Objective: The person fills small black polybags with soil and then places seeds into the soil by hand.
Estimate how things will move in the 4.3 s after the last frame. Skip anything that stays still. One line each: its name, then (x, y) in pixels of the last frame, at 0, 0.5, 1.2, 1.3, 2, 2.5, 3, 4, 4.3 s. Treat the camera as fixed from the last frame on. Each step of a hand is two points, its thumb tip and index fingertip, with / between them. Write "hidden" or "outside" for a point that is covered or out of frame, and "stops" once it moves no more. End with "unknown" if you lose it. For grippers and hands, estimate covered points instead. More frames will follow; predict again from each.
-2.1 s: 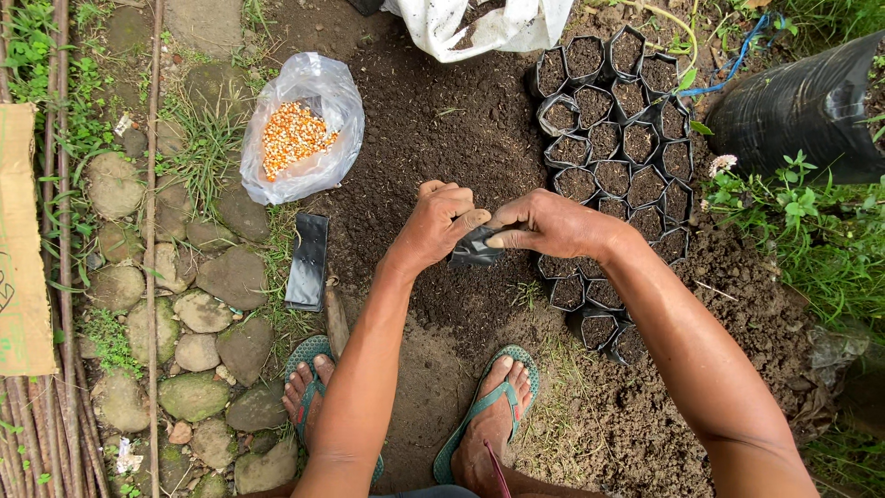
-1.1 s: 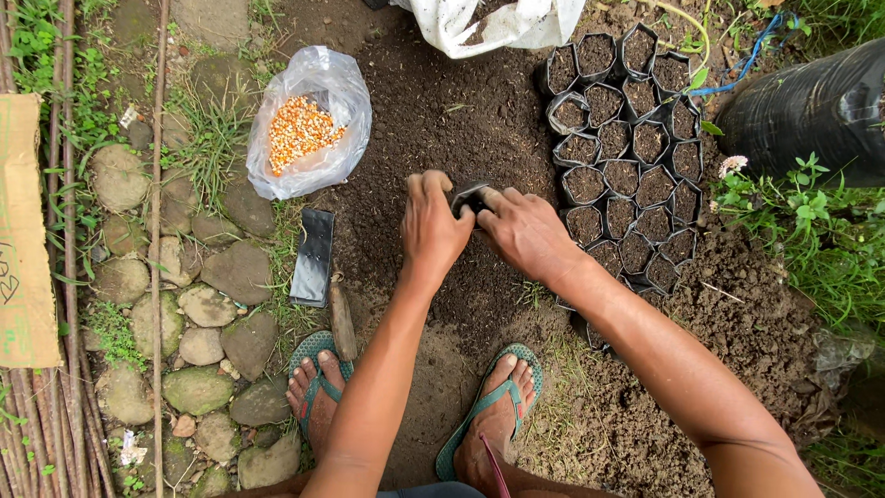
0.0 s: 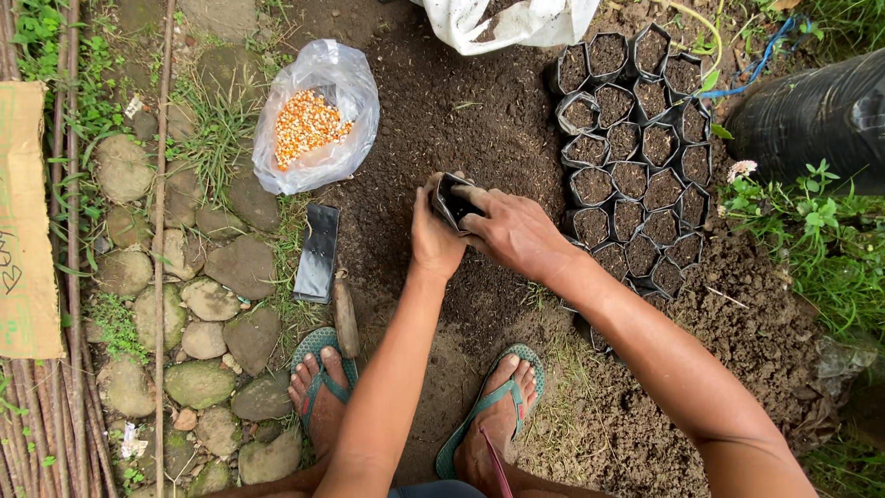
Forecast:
small black polybag: (454, 203) (445, 206) (424, 214) (418, 211) (425, 209) (466, 209) (476, 204) (465, 203) (469, 203)
left hand: (417, 188)/(439, 176) (411, 197)/(434, 193) (398, 196)/(414, 199) (389, 195)/(408, 199) (393, 191)/(403, 193) (444, 189)/(445, 191) (453, 191)/(458, 191) (437, 189)/(448, 191) (439, 190)/(451, 193)
right hand: (466, 236)/(466, 229) (455, 229)/(464, 202) (448, 186)/(452, 177) (446, 207)/(451, 191) (459, 217)/(462, 201) (515, 189)/(515, 170) (497, 190)/(495, 166) (497, 175)/(499, 161) (511, 184)/(505, 169)

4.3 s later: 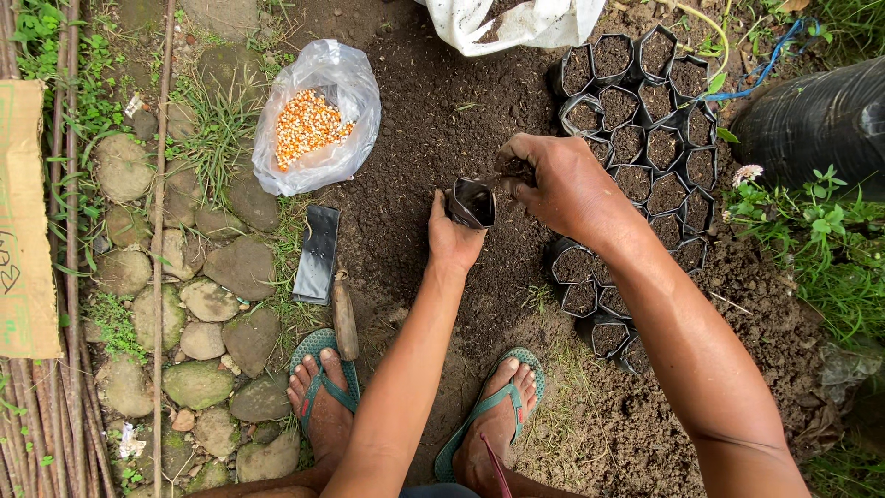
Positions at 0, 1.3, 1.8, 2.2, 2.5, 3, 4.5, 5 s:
right hand: (513, 185)/(508, 170) (484, 180)/(508, 182) (492, 184)/(496, 175) (493, 181)/(493, 172) (488, 177)/(494, 169) (493, 180)/(489, 176) (491, 190)/(481, 185) (482, 202)/(481, 198)

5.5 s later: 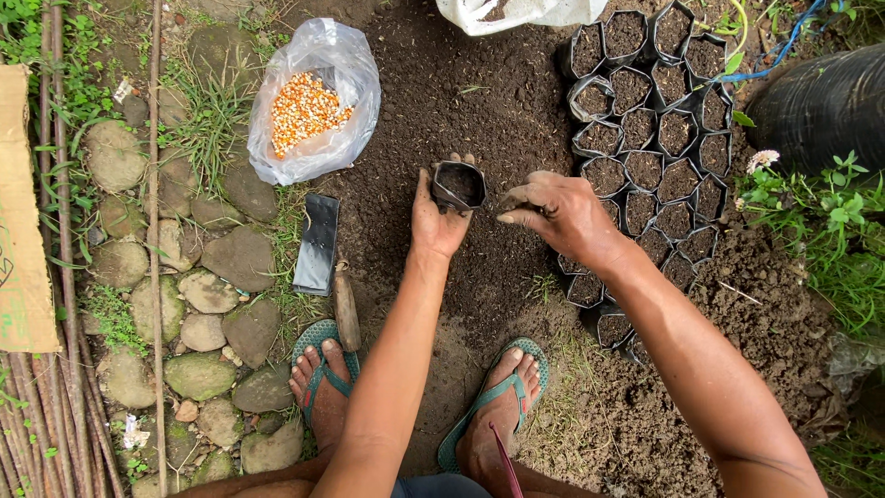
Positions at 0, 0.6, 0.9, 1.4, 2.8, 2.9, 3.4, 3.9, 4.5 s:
small black polybag: (458, 187) (434, 167) (435, 173) (441, 184) (478, 194) stops
left hand: (424, 166)/(440, 160) (402, 147)/(426, 137) (404, 155)/(428, 146) (415, 164)/(440, 157) (448, 177)/(467, 171) (447, 171)/(467, 164) (449, 169)/(468, 165) stops
right hand: (504, 216)/(510, 204) (465, 347)/(459, 338) (494, 247)/(496, 218) (477, 235)/(474, 226) (516, 166)/(508, 154) (513, 169)/(507, 152) (521, 181)/(522, 170) (503, 180)/(514, 181) (503, 176)/(512, 172)

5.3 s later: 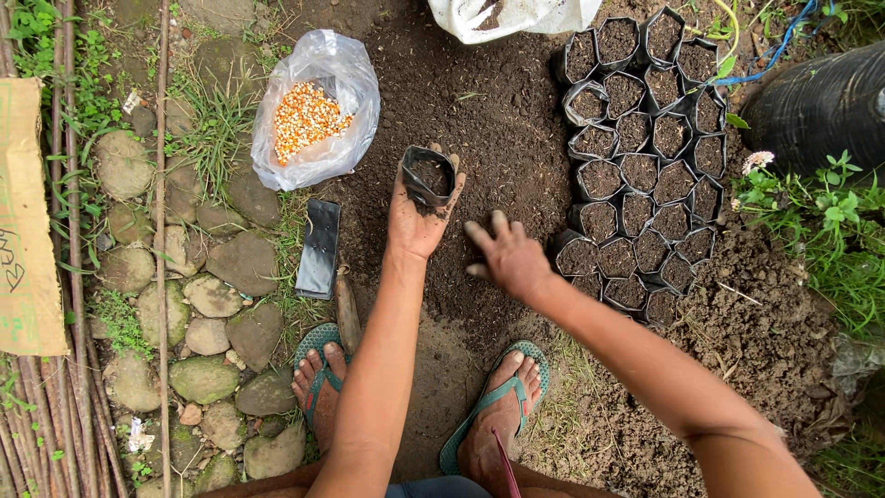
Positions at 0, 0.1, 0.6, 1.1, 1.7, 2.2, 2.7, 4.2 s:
small black polybag: (427, 178) (426, 180) (441, 192) (479, 198) stops
left hand: (403, 161)/(428, 149) (397, 161)/(425, 150) (412, 169)/(438, 164) (453, 181)/(473, 178) (458, 174)/(482, 167) stops
right hand: (465, 269)/(468, 226) (460, 267)/(451, 223) (480, 240)/(480, 231) (522, 187)/(514, 167) (507, 181)/(512, 173) (512, 185)/(508, 180) (505, 188)/(503, 182) (491, 185)/(495, 170)

